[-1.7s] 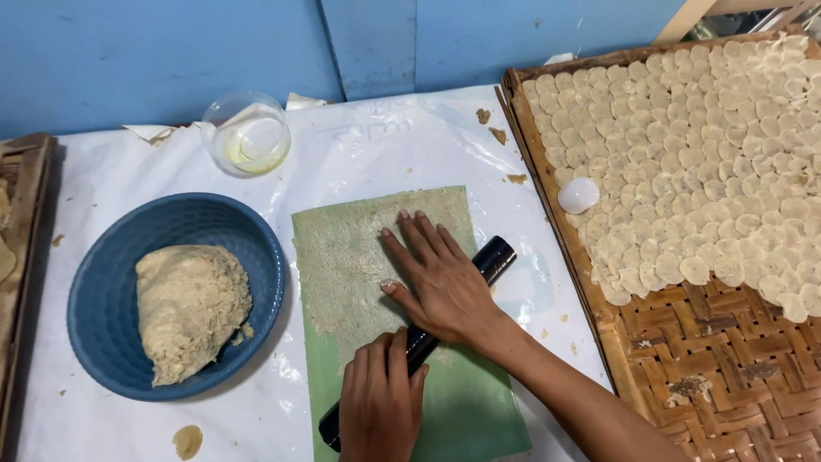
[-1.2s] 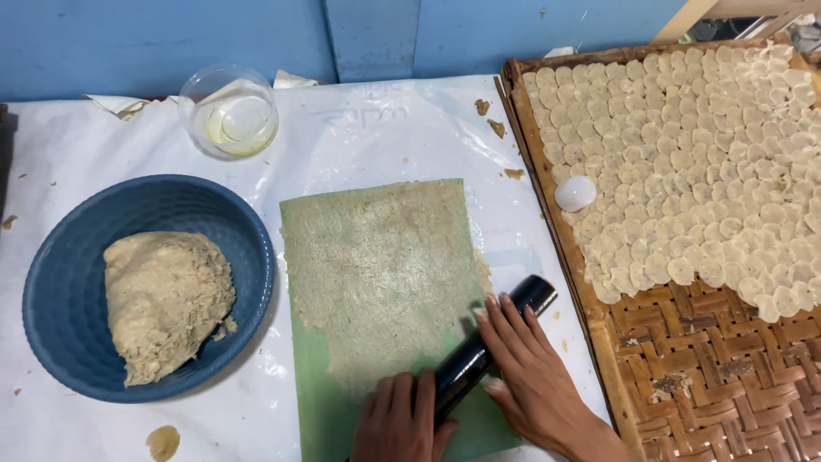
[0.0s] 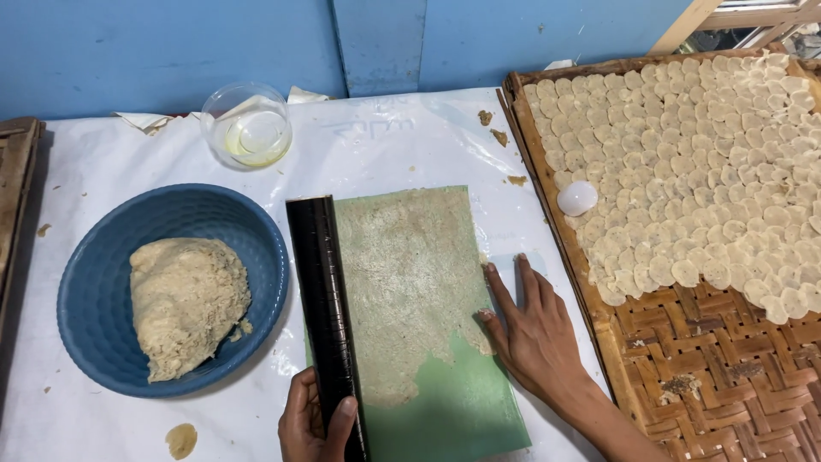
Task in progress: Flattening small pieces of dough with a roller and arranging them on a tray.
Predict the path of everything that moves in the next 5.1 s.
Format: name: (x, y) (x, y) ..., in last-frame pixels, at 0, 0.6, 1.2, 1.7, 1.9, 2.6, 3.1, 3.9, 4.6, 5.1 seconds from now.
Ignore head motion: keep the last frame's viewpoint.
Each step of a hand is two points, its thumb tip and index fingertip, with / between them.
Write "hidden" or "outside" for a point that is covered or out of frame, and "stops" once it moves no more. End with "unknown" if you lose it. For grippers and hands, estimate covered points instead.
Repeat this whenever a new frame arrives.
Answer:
black rolling pin: (327, 334) (304, 337) (294, 345) (292, 347) (293, 347) (372, 336) (422, 322) (422, 333) (420, 339) (415, 314)
small scrap of dough: hidden hidden (497, 286) (487, 324) (490, 321) (483, 322) (476, 321) (479, 323) hidden hidden
left hand: (349, 404)/(337, 372) (333, 410)/(323, 383) (327, 408)/(317, 383) (326, 409)/(316, 383) (328, 409)/(317, 383) (380, 412)/(358, 371) (395, 381)/(379, 336) (394, 384)/(379, 341) (408, 364)/(414, 318) (425, 300)/(387, 257)
right hand: (481, 312)/(492, 265) (476, 296)/(490, 249) (519, 303)/(503, 283) (497, 329)/(501, 321) (499, 331)/(496, 316) (487, 327)/(485, 315) (506, 355)/(504, 333) (500, 338)/(487, 319) (507, 300)/(510, 271) (477, 252)/(485, 212)

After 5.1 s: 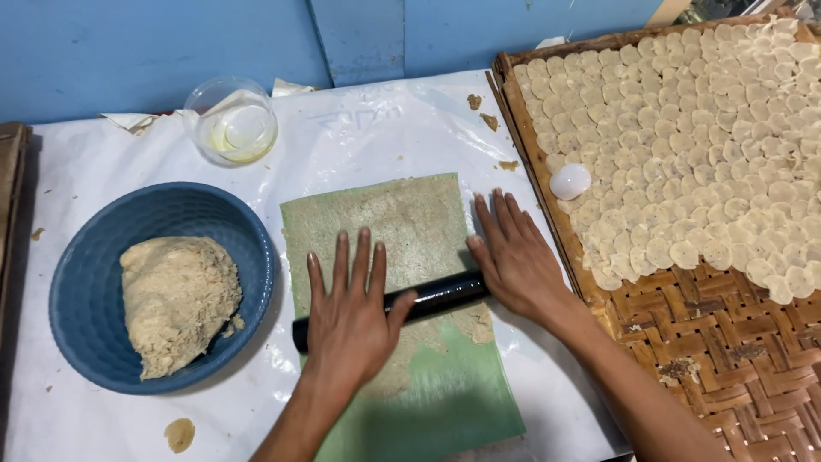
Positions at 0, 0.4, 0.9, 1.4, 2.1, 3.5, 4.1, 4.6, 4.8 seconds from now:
black rolling pin: (408, 304) (410, 289) (410, 302) (429, 340) (409, 332) (460, 399) (432, 370) (440, 346) (431, 346)
small scrap of dough: hidden hidden hidden hidden (486, 336) (524, 359) (499, 354) (470, 309) (464, 310)
left hand: (416, 290)/(379, 247) (417, 290)/(393, 252) (419, 319)/(392, 286) (437, 354)/(397, 300) (411, 354)/(406, 312) (444, 436)/(438, 385) (406, 400)/(404, 363) (405, 404)/(436, 373) (415, 407)/(428, 363)
right hand: (469, 240)/(478, 199) (473, 197)/(484, 167) (411, 236)/(419, 187) (463, 335)/(461, 275) (465, 261)/(468, 219) (577, 421)/(571, 379) (506, 378)/(503, 359) (488, 329)/(480, 285) (481, 324)/(470, 291)

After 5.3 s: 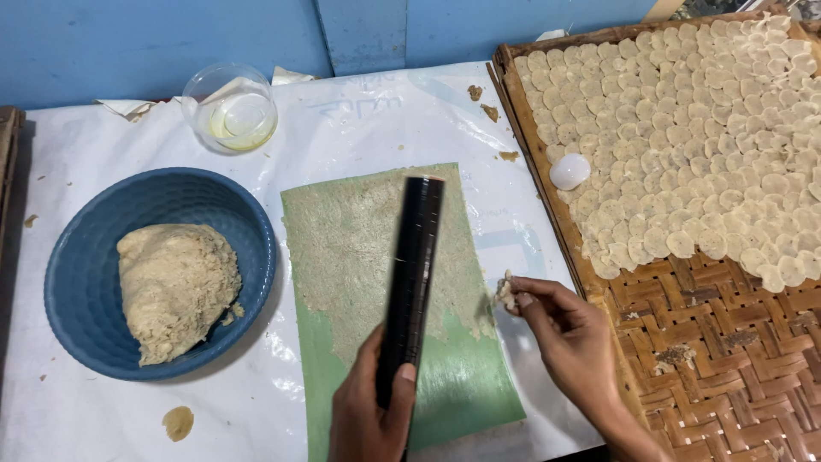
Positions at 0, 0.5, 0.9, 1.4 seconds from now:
small scrap of dough: (505, 294) (470, 315) (444, 309) (449, 308)
left hand: (403, 370)/(392, 326) (391, 373)/(379, 329) (393, 377)/(380, 328) (395, 354)/(377, 304)
right hand: (520, 308)/(513, 288) (483, 322)/(482, 300) (461, 323)/(451, 309) (467, 330)/(450, 300)

